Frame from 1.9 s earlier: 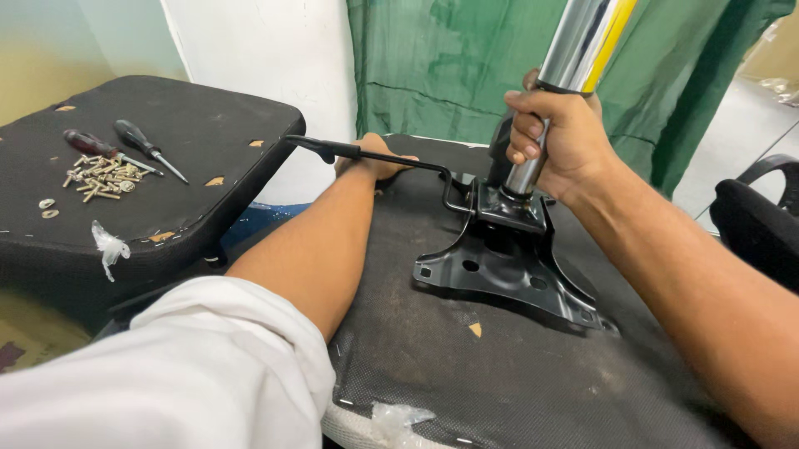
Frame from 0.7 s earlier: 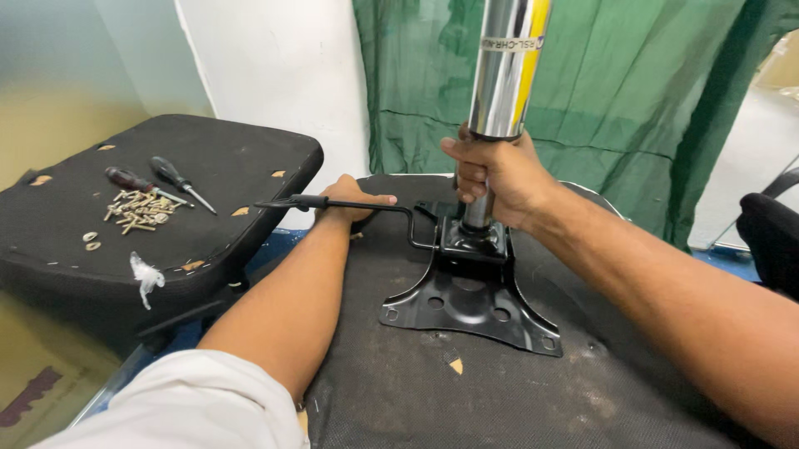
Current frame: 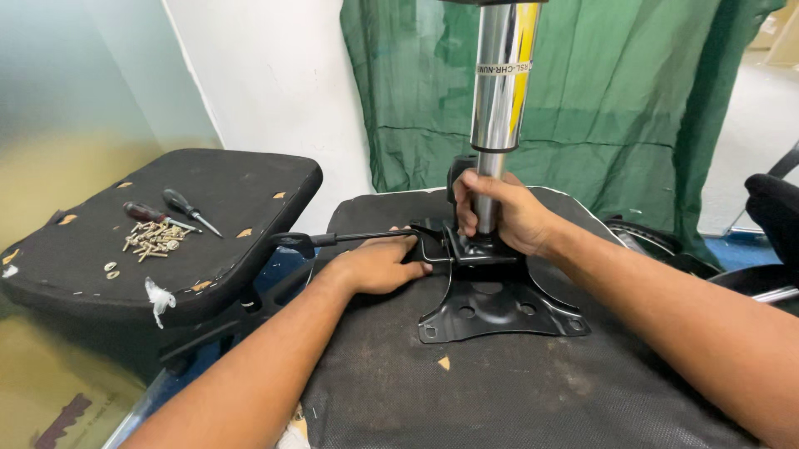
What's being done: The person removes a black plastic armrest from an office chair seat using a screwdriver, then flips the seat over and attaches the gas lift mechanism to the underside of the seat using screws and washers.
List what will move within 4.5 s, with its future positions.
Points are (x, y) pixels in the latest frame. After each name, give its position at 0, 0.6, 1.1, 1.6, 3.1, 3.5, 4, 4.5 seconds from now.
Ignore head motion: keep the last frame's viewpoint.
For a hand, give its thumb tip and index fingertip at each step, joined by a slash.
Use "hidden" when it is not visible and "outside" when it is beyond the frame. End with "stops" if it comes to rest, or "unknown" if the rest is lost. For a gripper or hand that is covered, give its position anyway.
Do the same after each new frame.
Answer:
left hand: (428, 268)/(415, 234) (443, 341)/(443, 294) (423, 340)/(441, 301) (422, 331)/(432, 306) (423, 332)/(432, 315) (422, 331)/(433, 314) (422, 330)/(434, 313) (426, 293)/(422, 289)
right hand: (468, 175)/(470, 197) (478, 179)/(483, 197) (480, 175)/(485, 188) (467, 174)/(475, 190) (467, 177)/(479, 196) (466, 176)/(476, 195) (465, 193)/(473, 203) (469, 202)/(470, 206)

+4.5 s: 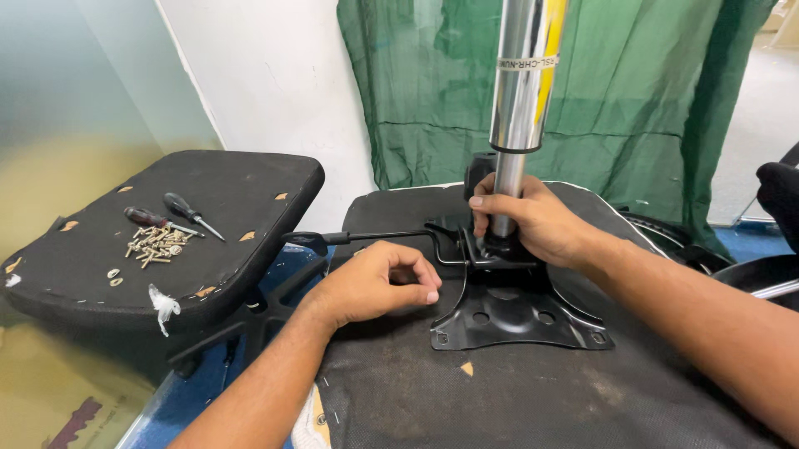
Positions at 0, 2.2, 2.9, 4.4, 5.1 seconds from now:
chrome gas lift with black mounting plate: (502, 241) (603, 250) (497, 244) (491, 240) (495, 236)
metal screw with washer: hidden hidden (430, 305) (444, 330) (453, 333)
right hand: (478, 201)/(478, 204) (579, 214)/(585, 210) (472, 213)/(474, 210) (475, 202)/(474, 188) (513, 163)/(519, 134)

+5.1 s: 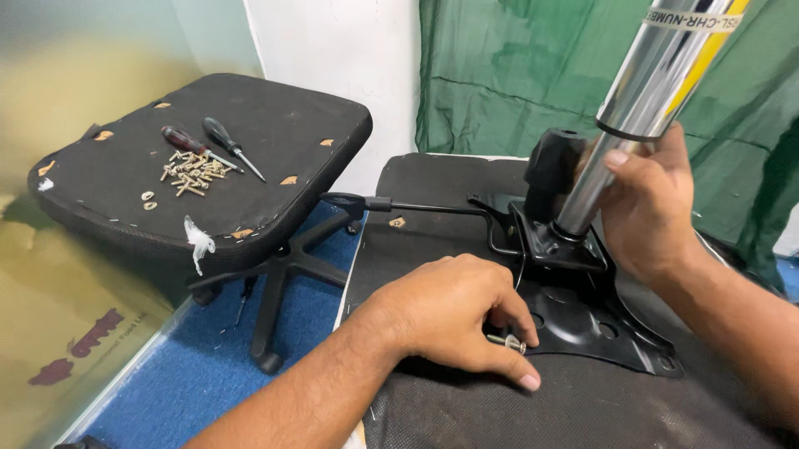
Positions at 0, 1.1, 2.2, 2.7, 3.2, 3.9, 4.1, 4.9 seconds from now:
black-handled screwdriver: (231, 146) (231, 146) (237, 146) (307, 56) (392, 105) (554, 119) (542, 113) (565, 110)
metal screw with washer: (507, 342) (513, 320) hidden hidden hidden (501, 305) (492, 301) (498, 312)
left hand: (521, 382)/(520, 344) (527, 338)/(529, 339) (567, 346)/(569, 344) (553, 349)/(557, 339) (522, 330)/(536, 317) (495, 315)/(511, 300) (492, 314)/(510, 299) (496, 327)/(507, 310)
right hand: (621, 158)/(631, 123) (345, 178)/(325, 146) (274, 169)/(275, 169) (326, 122)/(322, 119) (397, 120)/(412, 134) (533, 62)/(496, 48) outside/(497, 35) outside/(551, 65)

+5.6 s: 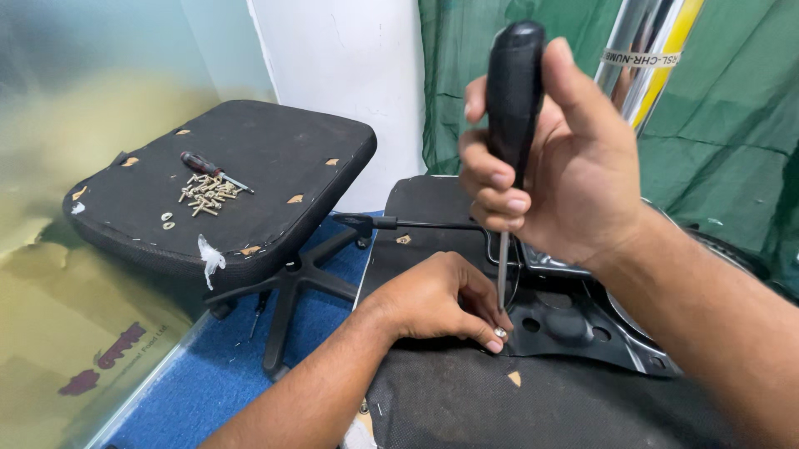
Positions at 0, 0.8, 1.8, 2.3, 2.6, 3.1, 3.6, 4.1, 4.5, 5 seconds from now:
black-handled screwdriver: (509, 168) (517, 204) (563, 209) (559, 210) (561, 211) (559, 205) (556, 207) (556, 203) (556, 202) (561, 207)
metal screw with washer: (499, 333) (520, 337) (515, 336) (516, 334) (520, 334) (519, 329) (518, 332) (519, 330) (515, 329) (513, 336)
left hand: (498, 348)/(502, 329) (519, 351)/(515, 337) (513, 353)/(517, 334) (520, 348)/(520, 327) (521, 349)/(515, 330) (519, 347)/(516, 328) (520, 346)/(517, 328) (516, 350)/(519, 328) (517, 348)/(516, 327) (512, 354)/(506, 339)
right hand: (577, 43)/(487, 124) (569, 94)/(488, 167) (639, 131)/(540, 152) (560, 193)/(588, 80) (562, 198)/(601, 71) (559, 204)/(591, 79) (551, 190)/(591, 64) (566, 183)/(592, 69) (581, 189)/(581, 71) (593, 186)/(585, 76)

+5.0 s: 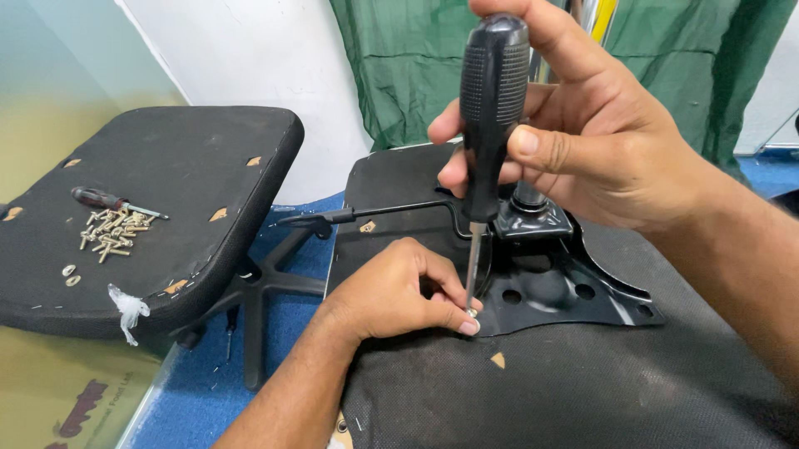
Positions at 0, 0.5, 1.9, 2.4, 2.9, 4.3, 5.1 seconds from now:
black-handled screwdriver: (484, 172) (490, 178) (487, 174) (490, 173) (483, 175) (488, 179) (477, 187)
left hand: (472, 333)/(465, 317) (471, 334)/(468, 314) (475, 332)/(473, 310) (476, 332)/(480, 309) stops
right hand: (513, 141)/(481, 5) (515, 155)/(493, 5) (507, 154)/(494, 6) (492, 165)/(505, 14) (490, 179)/(490, 10) (475, 171)/(480, 3) (465, 195)/(465, 25)

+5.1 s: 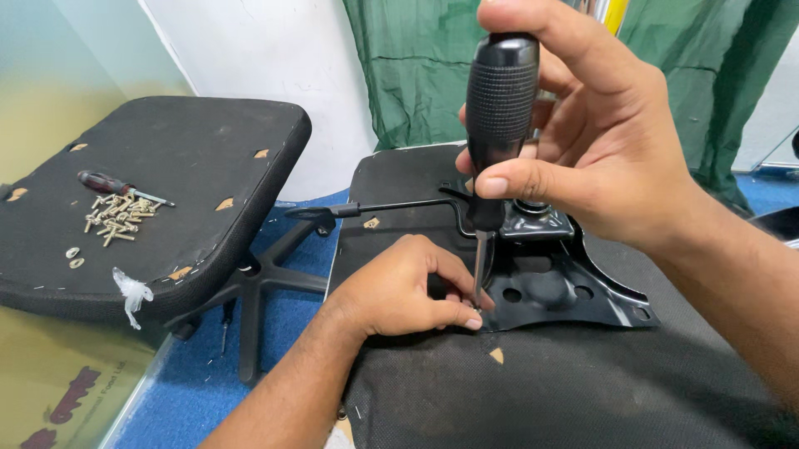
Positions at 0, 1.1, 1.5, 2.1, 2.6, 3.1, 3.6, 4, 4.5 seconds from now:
black-handled screwdriver: (492, 181) (500, 174) (497, 183) (484, 184) (455, 187) (481, 175) (484, 177) (480, 181) (487, 178)
left hand: (476, 328)/(482, 310) (472, 336)/(467, 312) (472, 337)/(467, 313) (472, 335)/(467, 313) (474, 334)/(465, 319) (472, 335)/(466, 315) (471, 329)/(467, 314) (480, 338)/(468, 313) (487, 332)/(474, 313)
right hand: (480, 189)/(490, 25) (482, 158)/(495, 6) (489, 167)/(497, 21) (470, 171)/(477, 22) (453, 175)/(426, 44) (494, 148)/(450, 44) (486, 167)/(439, 57) (482, 176)/(437, 70) (498, 146)/(452, 63)

